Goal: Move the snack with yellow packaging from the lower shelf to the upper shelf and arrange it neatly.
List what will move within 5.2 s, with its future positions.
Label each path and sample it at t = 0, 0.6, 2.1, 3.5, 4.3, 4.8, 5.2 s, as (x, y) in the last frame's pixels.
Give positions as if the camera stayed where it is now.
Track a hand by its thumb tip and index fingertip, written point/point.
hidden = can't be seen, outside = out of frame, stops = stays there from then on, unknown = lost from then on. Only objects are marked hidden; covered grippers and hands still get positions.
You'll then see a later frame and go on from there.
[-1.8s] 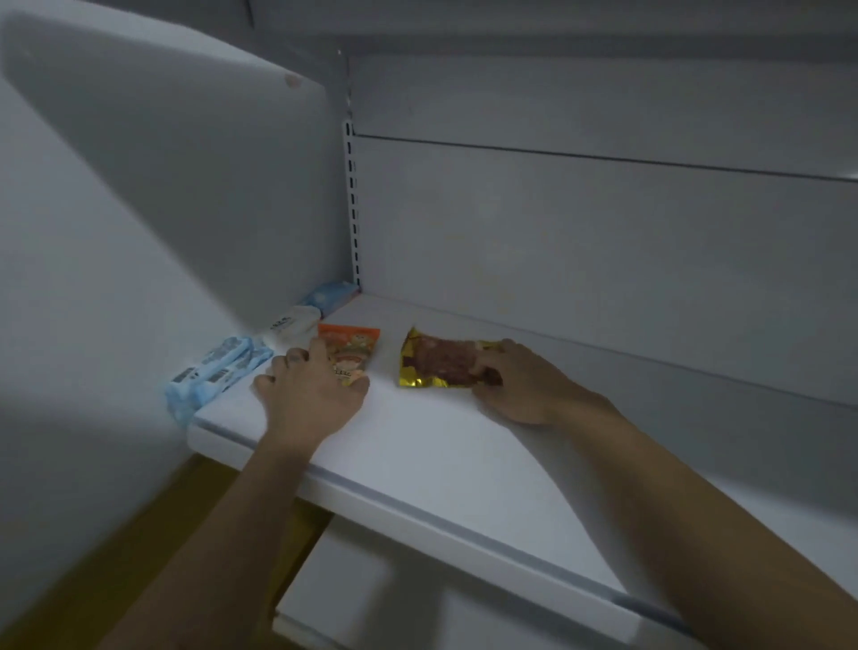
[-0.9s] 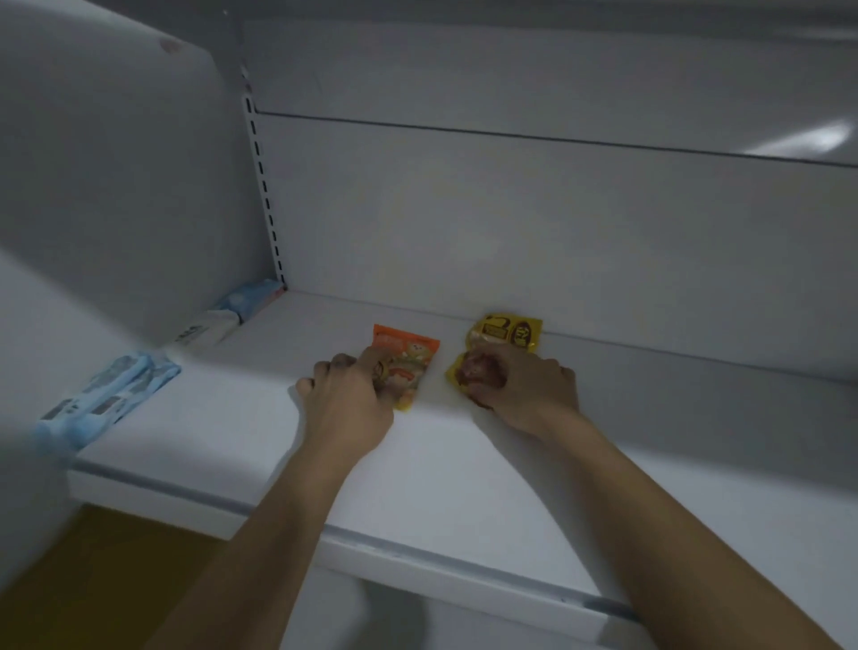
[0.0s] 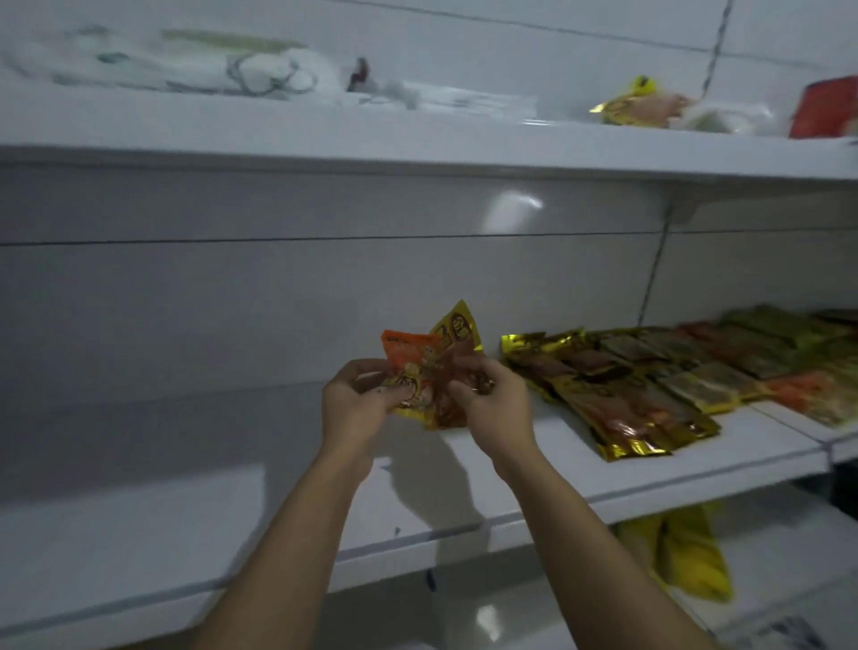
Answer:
small orange snack packet: (410, 371) (693, 416) (771, 329) (713, 343) (715, 335) stops
yellow-gold snack packet with reddish contents: (453, 366) outside outside outside (837, 325) (754, 337) (645, 320)
left hand: (410, 394)/(393, 371) (729, 424)/(757, 404) (831, 325)/(816, 308) (801, 356)/(785, 337) (848, 338)/(814, 331) (762, 363)/(755, 332) (626, 336)/(611, 323)
right hand: (452, 383)/(450, 363) outside outside outside (844, 343)/(829, 314) (761, 355)/(737, 327) (649, 325)/(635, 307)

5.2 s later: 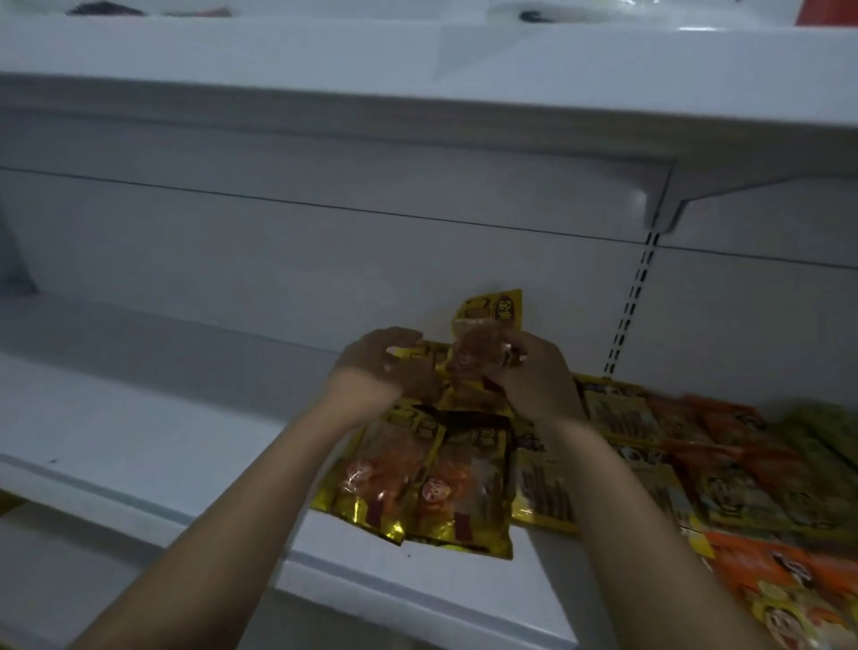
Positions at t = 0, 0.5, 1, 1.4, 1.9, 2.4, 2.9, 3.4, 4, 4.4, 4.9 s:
yellow-gold snack packet with reddish contents: (483, 348) (464, 370) (458, 377) (464, 378) (450, 368) (463, 364) (469, 371) (467, 369) (468, 373) (455, 377) (462, 385)
left hand: (426, 359)/(424, 339) (414, 372)/(424, 367) (410, 370)/(418, 369) (399, 401)/(393, 378) (401, 368)/(398, 346) (406, 382)/(418, 366) (416, 380)/(416, 372) (413, 379)/(415, 366) (407, 380)/(421, 369) (406, 386)/(422, 373) (387, 488)/(404, 439)
right hand: (478, 356)/(491, 330) (468, 391)/(483, 395) (471, 384)/(498, 373) (478, 422)/(489, 388) (433, 388)/(452, 365) (450, 373)/(476, 380) (455, 372)/(479, 378) (446, 379)/(486, 367) (466, 393)/(455, 365) (457, 379)/(449, 369) (440, 490)/(451, 456)

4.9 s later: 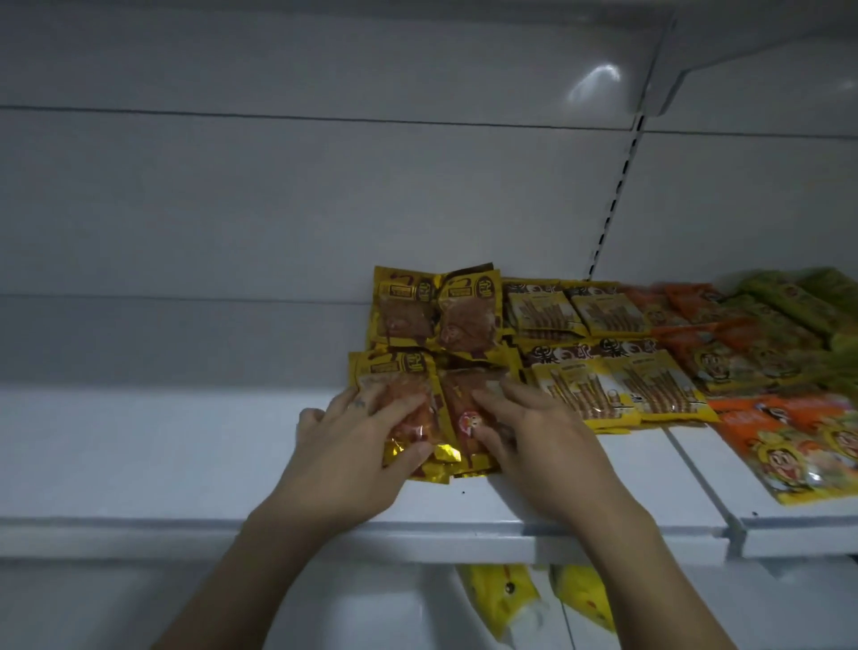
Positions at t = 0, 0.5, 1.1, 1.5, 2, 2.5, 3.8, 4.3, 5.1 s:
yellow-gold snack packet with reddish contents: (468, 315) (468, 315) (463, 309) (462, 266) (463, 232) (466, 252) (420, 303) stops
left hand: (433, 439)/(425, 384) (433, 422)/(416, 354) (420, 335)/(424, 320) (433, 236)/(437, 255) (424, 210)/(421, 214) (458, 240)/(459, 234) (400, 299)/(385, 290) (374, 302)/(383, 300) (433, 433)/(417, 367)
right hand: (479, 426)/(476, 390) (464, 399)/(465, 357) (450, 339)/(437, 301) (485, 303)/(454, 231) (489, 218)/(474, 212) (470, 259)/(475, 257) (438, 293)/(438, 290) (437, 300)/(446, 283) (469, 471)/(471, 423)

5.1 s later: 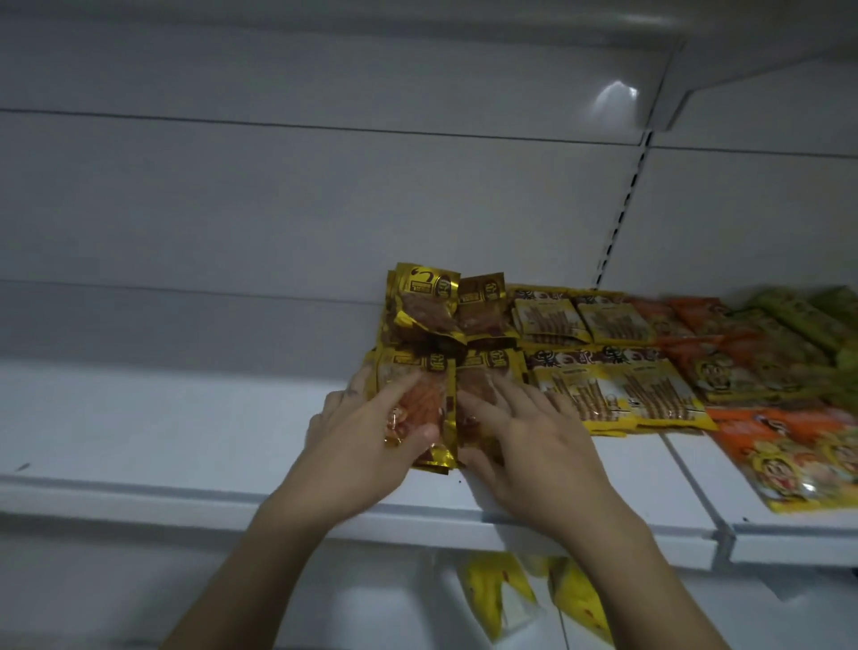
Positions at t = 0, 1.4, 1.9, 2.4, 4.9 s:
left hand: (434, 423)/(423, 362) (551, 380)/(539, 335) (582, 305)/(578, 288) (603, 314)/(586, 290) (707, 325)/(699, 308)
right hand: (467, 462)/(472, 418) (640, 387)/(634, 345) (612, 326)/(598, 305) (622, 330)/(609, 304) (714, 328)/(685, 309)

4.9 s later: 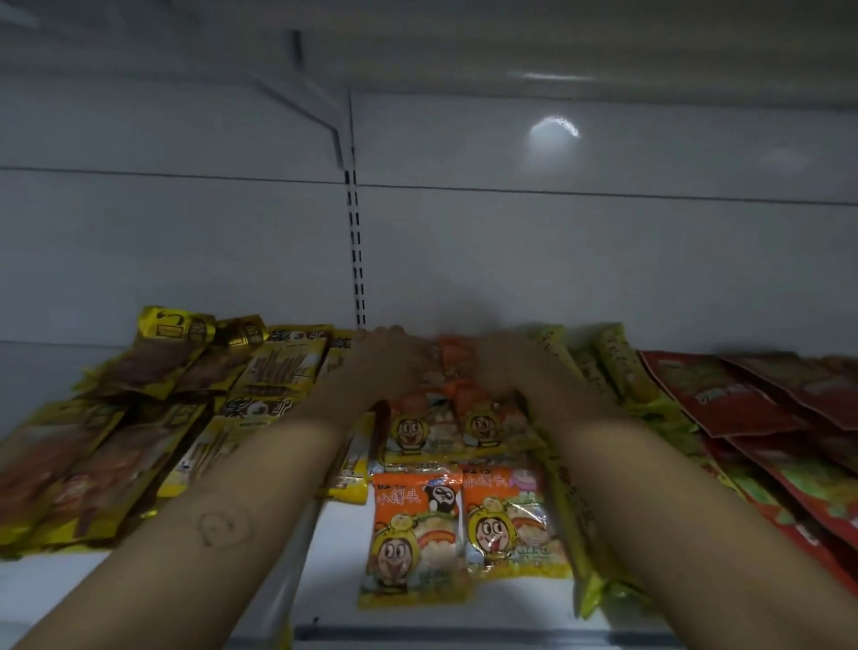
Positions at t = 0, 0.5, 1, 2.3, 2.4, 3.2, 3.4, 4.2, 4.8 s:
left hand: (428, 371)/(438, 351) (415, 437)/(449, 395) (417, 444)/(453, 395) (524, 469)/(518, 433) (554, 443)/(540, 413) (605, 375)/(564, 345) (586, 362)/(558, 343) (561, 382)/(514, 364) (669, 502)/(604, 446)
right hand: (462, 372)/(450, 350) (481, 435)/(470, 410) (486, 459)/(473, 405) (597, 458)/(587, 407) (644, 430)/(633, 392) (614, 373)/(618, 351) (601, 371)/(608, 364) (623, 369)/(620, 384) (716, 504)/(705, 454)

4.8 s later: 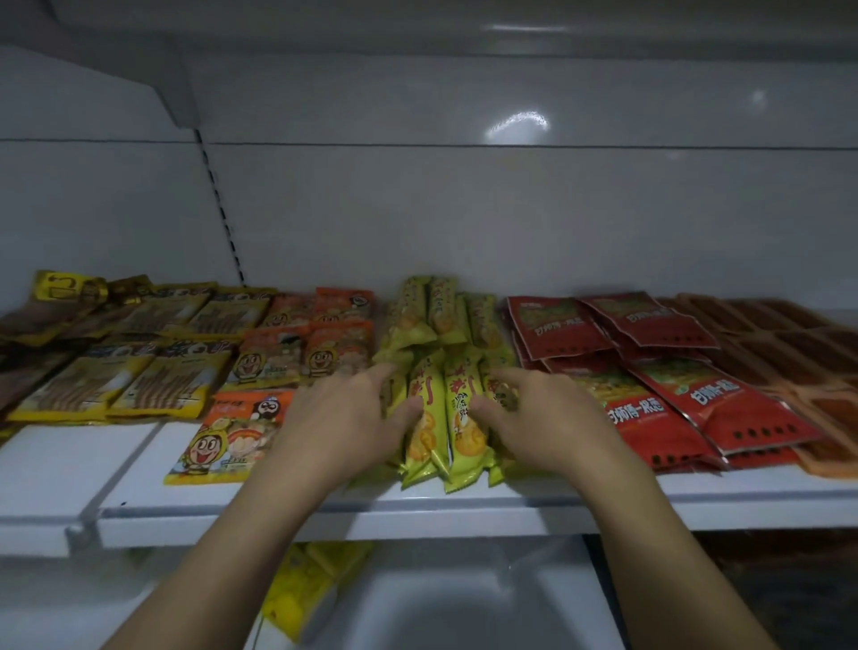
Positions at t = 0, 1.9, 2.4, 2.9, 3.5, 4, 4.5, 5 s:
left hand: (427, 396)/(401, 361) (596, 329)/(559, 316) (580, 333)/(548, 319) (618, 336)/(578, 311) (652, 412)/(598, 366) (648, 410)/(602, 366) (671, 443)/(604, 406) (661, 435)/(613, 382)
right hand: (464, 395)/(488, 364) (642, 317)/(641, 319) (629, 328)/(632, 326) (693, 332)/(678, 317) (696, 415)/(686, 385) (699, 413)/(689, 375) (700, 417)/(694, 386) (693, 416)/(677, 381)

